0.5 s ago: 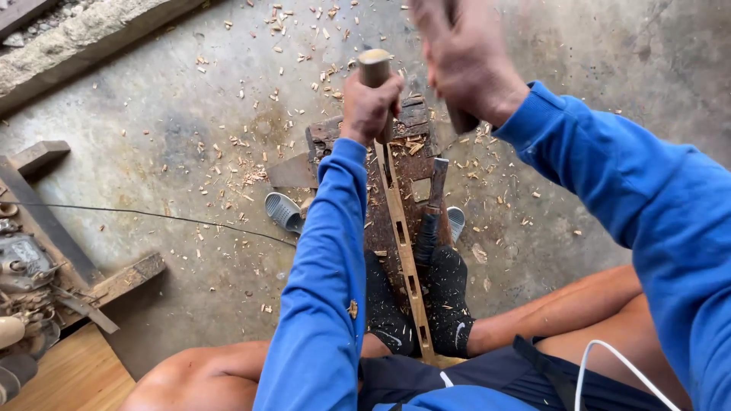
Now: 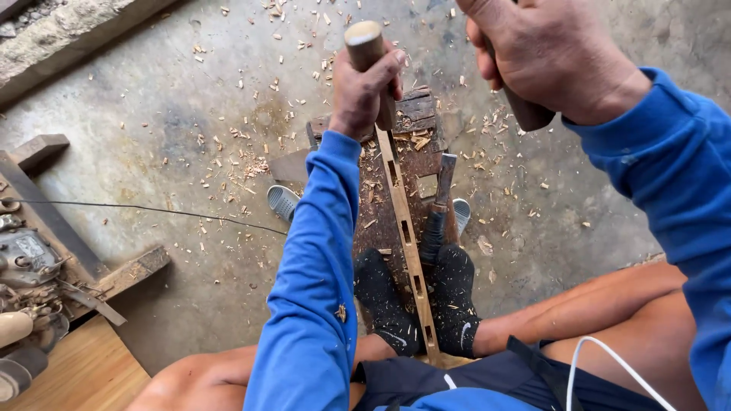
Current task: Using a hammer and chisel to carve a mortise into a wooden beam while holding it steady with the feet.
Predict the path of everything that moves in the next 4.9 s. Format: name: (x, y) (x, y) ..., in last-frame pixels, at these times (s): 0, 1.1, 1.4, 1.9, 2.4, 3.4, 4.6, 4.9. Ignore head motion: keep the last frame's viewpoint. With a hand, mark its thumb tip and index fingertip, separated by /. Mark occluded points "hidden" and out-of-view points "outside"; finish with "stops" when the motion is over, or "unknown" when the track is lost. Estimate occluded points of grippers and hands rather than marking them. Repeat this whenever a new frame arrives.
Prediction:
wooden-handled chisel: (377, 86) (381, 91) (377, 90) (383, 80) (386, 164) (383, 149) (398, 243) (402, 248)
hammer with dark wooden handle: (498, 51) (466, 53) (477, 18) (409, 14) (588, 225) (571, 228) (539, 235) (466, 334)
left hand: (402, 54)/(395, 59) (405, 64)/(400, 73) (395, 64)/(392, 71) (398, 55)/(394, 67) (419, 176)/(400, 151) (383, 162)/(383, 148) (424, 231)/(409, 223) (418, 237)/(416, 233)
right hand: outside/(474, 41) (424, 41)/(447, 50) (440, 15)/(450, 32) (400, 41)/(423, 48) (570, 221)/(561, 233) (569, 212)/(551, 233) (526, 246)/(520, 242) (471, 334)/(476, 313)

